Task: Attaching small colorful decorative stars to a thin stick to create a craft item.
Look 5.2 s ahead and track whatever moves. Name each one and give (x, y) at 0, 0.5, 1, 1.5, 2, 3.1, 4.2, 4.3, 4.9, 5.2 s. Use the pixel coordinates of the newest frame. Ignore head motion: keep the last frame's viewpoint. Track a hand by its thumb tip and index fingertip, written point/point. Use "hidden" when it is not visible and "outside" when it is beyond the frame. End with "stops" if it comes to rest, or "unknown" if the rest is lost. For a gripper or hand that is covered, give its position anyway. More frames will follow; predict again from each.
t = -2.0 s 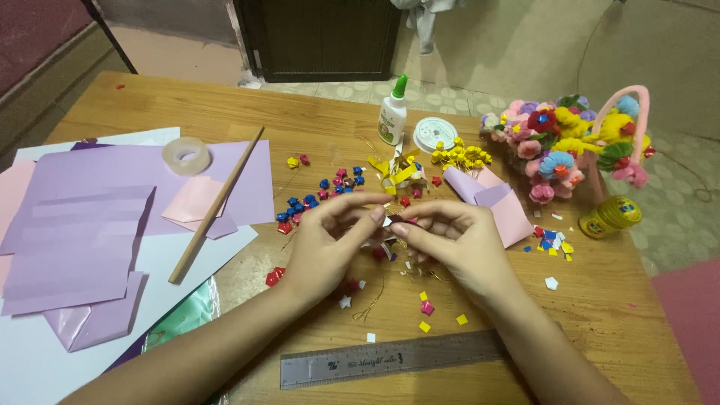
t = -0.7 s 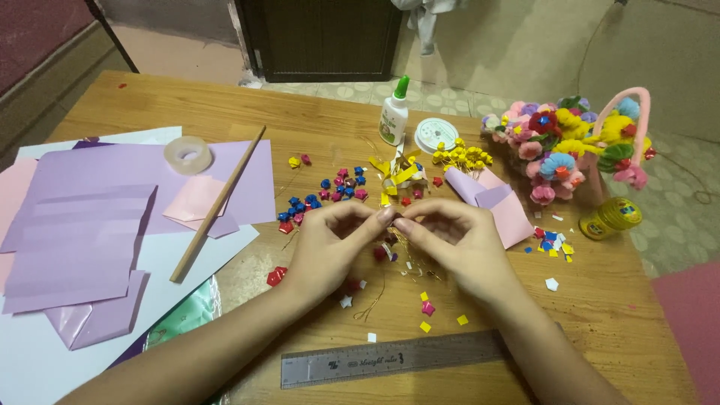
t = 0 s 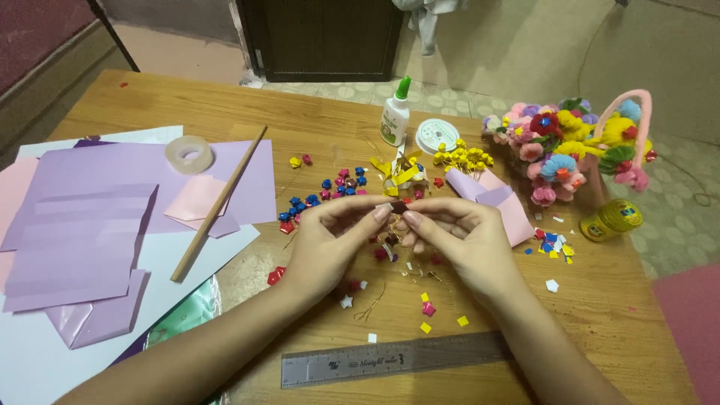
left hand: (388, 210)/(393, 197) (382, 208)/(385, 193) (395, 219)/(395, 199) (389, 216)/(389, 186) (392, 216)/(391, 198) (389, 214)/(384, 188) (387, 216)/(382, 192) (387, 217)/(382, 192) (393, 219)/(384, 197) (395, 222)/(386, 199)

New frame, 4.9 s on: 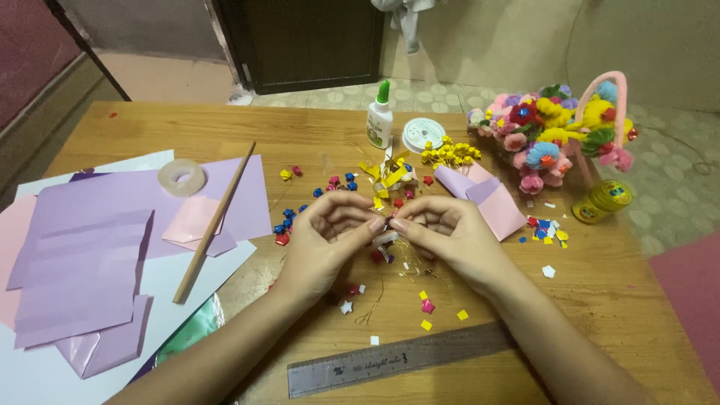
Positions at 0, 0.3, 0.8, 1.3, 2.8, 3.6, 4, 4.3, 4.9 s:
left hand: (380, 223)/(371, 202) (383, 226)/(373, 203) (382, 225)/(374, 203) (380, 216)/(358, 218) (373, 213)/(358, 207) (376, 217)/(363, 211) (383, 222)/(373, 207) (384, 226)/(368, 205) (390, 233)/(355, 236)

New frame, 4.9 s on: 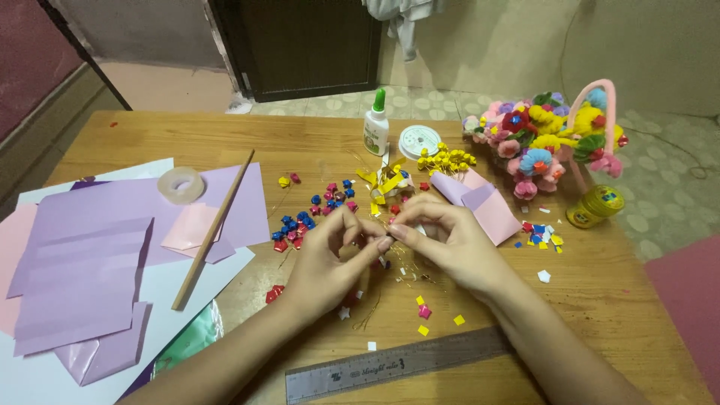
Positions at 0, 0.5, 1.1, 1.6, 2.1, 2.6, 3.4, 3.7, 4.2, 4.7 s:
left hand: (387, 238)/(353, 242) (375, 228)/(367, 214) (383, 234)/(382, 215) (383, 230)/(385, 226) (376, 228)/(381, 222) (378, 230)/(385, 226) (380, 233)/(386, 228) (386, 237)/(385, 229) stops
right hand: (394, 228)/(388, 225) (393, 239)/(390, 232) (394, 232)/(396, 225) (398, 226)/(394, 211) (395, 223)/(392, 204) (397, 230)/(390, 221) stops

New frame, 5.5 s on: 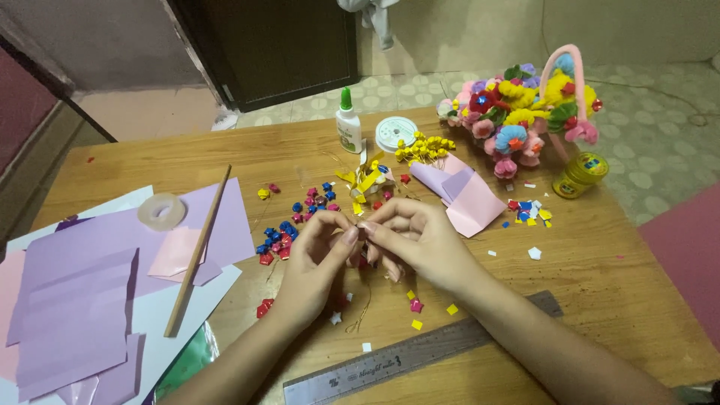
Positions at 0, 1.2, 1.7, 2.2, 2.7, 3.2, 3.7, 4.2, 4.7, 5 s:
dark red paper strip with white back: (360, 230) (360, 240) (360, 246) (358, 242) (356, 236) (357, 239) (351, 239) (354, 240) stops
left hand: (351, 234)/(351, 231) (343, 232)/(353, 236) (334, 232)/(354, 246) (343, 236)/(352, 236) (361, 248)/(353, 237) (353, 244)/(349, 228) (340, 232)/(349, 226) (334, 230)/(347, 224) (328, 219)/(349, 216) (340, 225)/(353, 223)

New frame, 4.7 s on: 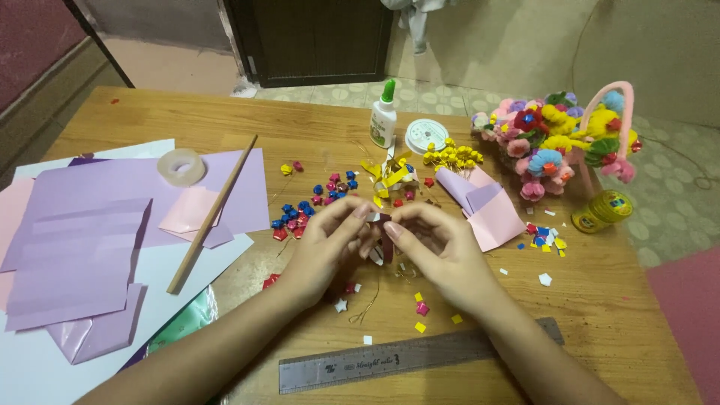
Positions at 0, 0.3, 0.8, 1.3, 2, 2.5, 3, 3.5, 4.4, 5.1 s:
dark red paper strip with white back: (385, 235) (385, 236) (384, 235) (379, 235) (381, 235) (388, 235) (381, 222) (388, 223) (389, 214) (398, 210)
left hand: (362, 207)/(380, 208) (373, 215)/(383, 215) (377, 216)/(381, 216) (374, 214)/(377, 223) (363, 209)/(375, 221) (376, 220)/(380, 217) (363, 206)/(370, 203) (383, 224)/(385, 216) (378, 221)/(382, 215) (378, 211)/(384, 207)
right hand: (390, 230)/(380, 222) (390, 230)/(380, 223) (388, 231)/(379, 224) (383, 238)/(376, 225) (388, 232)/(377, 229) (394, 225)/(377, 225) (397, 222)/(394, 194) (405, 214)/(385, 233) (393, 230)/(390, 213) (387, 226)/(381, 216)

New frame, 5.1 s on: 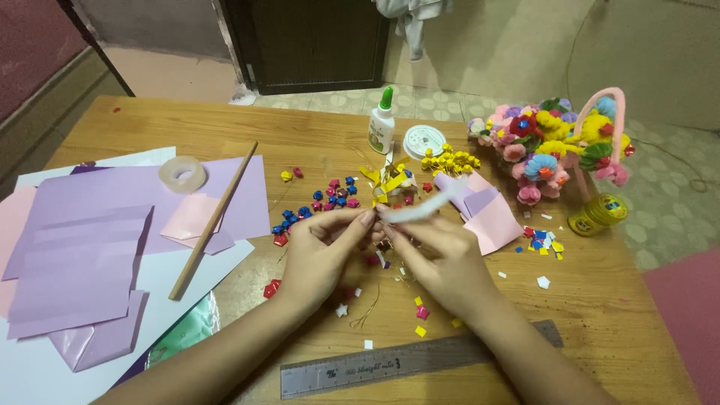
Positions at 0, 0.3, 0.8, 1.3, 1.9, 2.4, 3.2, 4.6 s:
dark red paper strip with white back: (396, 215) (374, 211) (373, 237) (388, 192) (394, 199) (380, 236) (381, 248) (388, 224)
left hand: (376, 215)/(382, 212) (364, 213)/(372, 201) (378, 227)/(384, 218) (379, 224)/(385, 218) (380, 230)/(387, 226) (378, 230)/(383, 222) (376, 223)/(383, 218) (380, 229)/(388, 219)
right hand: (385, 230)/(379, 220) (377, 239)/(367, 218) (388, 231)/(386, 211) (402, 218)/(408, 206) (394, 231)/(388, 219) (396, 239)/(386, 234) (394, 238)/(386, 230) (397, 221)/(386, 221)

